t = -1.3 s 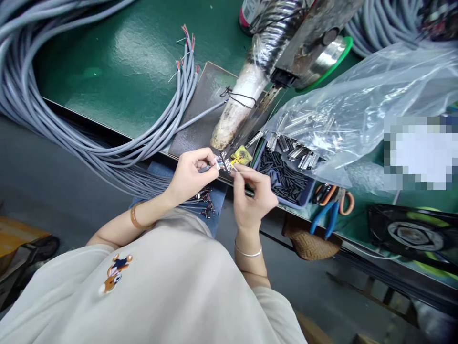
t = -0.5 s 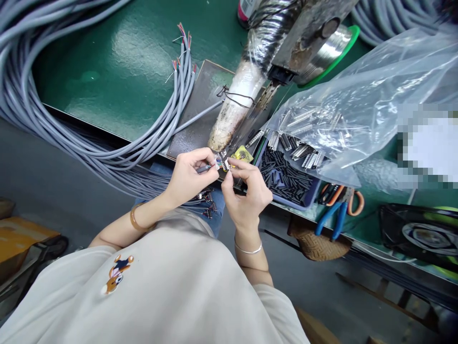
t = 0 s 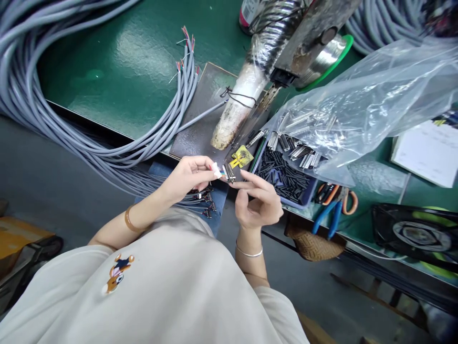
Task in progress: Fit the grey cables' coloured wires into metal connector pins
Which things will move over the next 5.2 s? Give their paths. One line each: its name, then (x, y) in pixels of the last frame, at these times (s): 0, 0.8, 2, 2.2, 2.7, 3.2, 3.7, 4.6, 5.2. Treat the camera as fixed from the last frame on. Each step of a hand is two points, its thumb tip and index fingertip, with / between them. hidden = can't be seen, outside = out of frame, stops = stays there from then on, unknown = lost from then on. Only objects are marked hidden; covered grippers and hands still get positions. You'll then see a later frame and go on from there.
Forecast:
grey cable with coloured wires: (217, 173) (210, 191) (210, 173) (210, 167) (215, 162) (216, 160) (215, 165) (214, 161) (214, 168)
metal multi-pin connector: (228, 172) (224, 184) (221, 166) (223, 162) (225, 160) (227, 159) (226, 162) (224, 158) (224, 164)
left hand: (225, 177)/(216, 177) (211, 196)/(215, 197) (221, 177)/(207, 174) (221, 170)/(209, 170) (219, 166)/(213, 165) (221, 165)/(213, 165) (221, 168)/(215, 167) (219, 165)/(213, 165) (220, 171)/(214, 170)
right hand: (236, 187)/(239, 189) (227, 183)/(235, 190) (227, 182)/(229, 183) (226, 177)/(226, 179) (230, 171)/(229, 174) (228, 171)/(227, 173) (230, 172)/(230, 177) (227, 168)/(225, 170) (227, 174)/(225, 176)

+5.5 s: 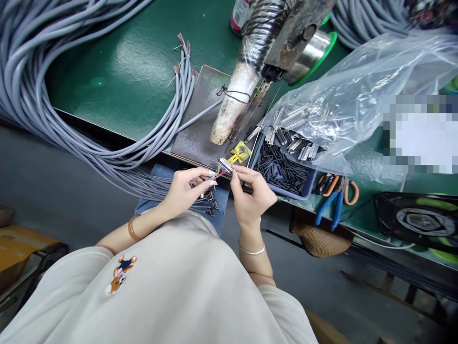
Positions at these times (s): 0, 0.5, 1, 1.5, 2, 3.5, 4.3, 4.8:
grey cable with coloured wires: (211, 179) (203, 186) (219, 202) (206, 184) (212, 177) (209, 178) (214, 160) (216, 156)
metal multi-pin connector: (225, 165) (218, 173) (237, 197) (218, 180) (223, 168) (217, 168) (223, 153) (225, 152)
thin metal tweezers: hidden (242, 184) (279, 157) (286, 159) hidden (251, 175) hidden hidden
left hand: (218, 183)/(215, 177) (209, 186)/(206, 187) (223, 206)/(221, 206) (212, 188)/(206, 192) (219, 182)/(211, 183) (214, 182)/(208, 183) (216, 162)/(213, 165) (217, 159)/(213, 161)
right hand: (233, 173)/(232, 176) (207, 196)/(211, 199) (284, 169)/(279, 176) (287, 166)/(286, 166) (232, 180)/(227, 183) (255, 184)/(252, 172) (228, 167)/(230, 172) (228, 163)/(227, 165)

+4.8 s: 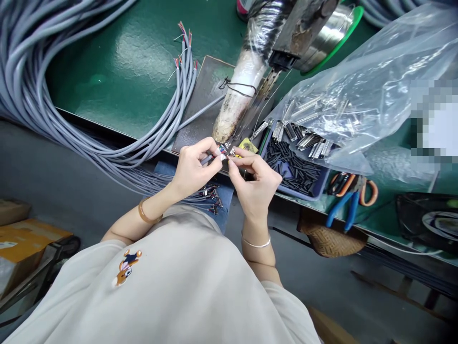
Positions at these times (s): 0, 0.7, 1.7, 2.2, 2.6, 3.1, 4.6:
grey cable with coloured wires: (218, 155) (217, 154) (214, 159) (212, 168) (209, 171) (206, 179) hidden
metal multi-pin connector: (228, 150) (227, 149) (224, 153) (225, 160) (221, 169) (218, 178) hidden
thin metal tweezers: hidden hidden hidden hidden (234, 182) (258, 201) (256, 212)
left hand: (220, 158)/(215, 160) (220, 158)/(216, 160) (220, 163)/(216, 165) (220, 171)/(219, 172) (216, 172)/(213, 175) (214, 182)/(210, 185) (219, 209)/(226, 206)
right hand: (231, 162)/(230, 165) (231, 159)/(231, 166) (231, 164)/(228, 169) (231, 171)/(228, 175) (259, 181)/(258, 179) (278, 207)/(278, 193) (300, 202)/(278, 193)

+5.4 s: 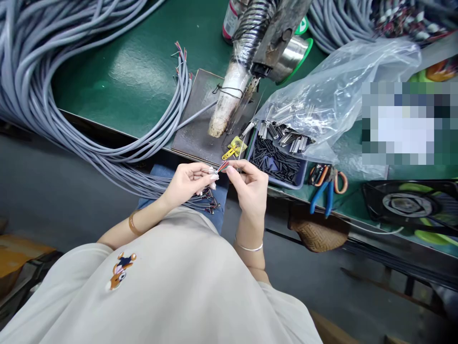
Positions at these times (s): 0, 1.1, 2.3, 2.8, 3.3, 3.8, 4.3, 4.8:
right hand: (226, 167)/(222, 167) (228, 170)/(227, 172) (226, 168)/(226, 172) (227, 170)/(228, 171) (228, 172)/(229, 174) (225, 173)/(224, 177) (227, 170)/(225, 174) (232, 166)/(230, 176)

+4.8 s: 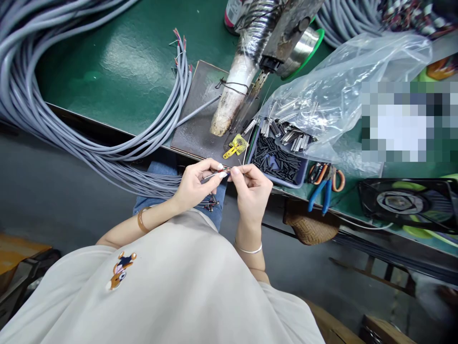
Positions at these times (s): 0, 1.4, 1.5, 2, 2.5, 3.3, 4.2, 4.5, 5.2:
grey cable with coloured wires: (220, 172) (186, 161) (187, 160) (197, 163) (214, 162) (214, 151) (213, 150) (214, 149) (215, 147)
metal multi-pin connector: hidden (244, 130) (244, 131) (277, 130) (244, 162) (229, 151) stops
left hand: (228, 175)/(221, 173) (193, 165)/(186, 162) (193, 165)/(186, 160) (206, 164)/(196, 162) (224, 165)/(213, 164) (222, 154)/(211, 154) (225, 153)/(212, 154) stops
right hand: (235, 167)/(233, 176) (245, 130)/(251, 129) (243, 131)/(250, 130) (281, 130)/(291, 134) (249, 167)/(251, 172) (232, 161)/(232, 166) (232, 160)/(233, 166) (231, 160)/(231, 164) (229, 158)/(229, 158)

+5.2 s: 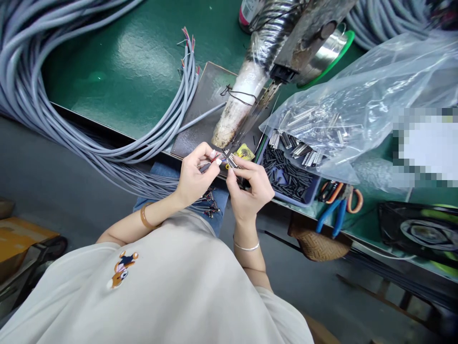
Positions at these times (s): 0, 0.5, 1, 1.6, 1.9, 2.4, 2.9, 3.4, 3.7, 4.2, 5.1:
grey cable with coloured wires: (215, 159) (217, 169) (214, 163) (215, 160) (214, 161) (214, 160) (214, 161) (213, 159) (214, 159) (215, 158) (214, 171)
left hand: (225, 162)/(213, 164) (225, 172)/(215, 171) (219, 168)/(210, 167) (221, 164)/(212, 163) (220, 165)/(212, 163) (222, 163)/(212, 163) (221, 165)/(211, 164) (220, 163)/(210, 164) (220, 162)/(210, 164) (221, 163)/(212, 163) (220, 174)/(215, 174)

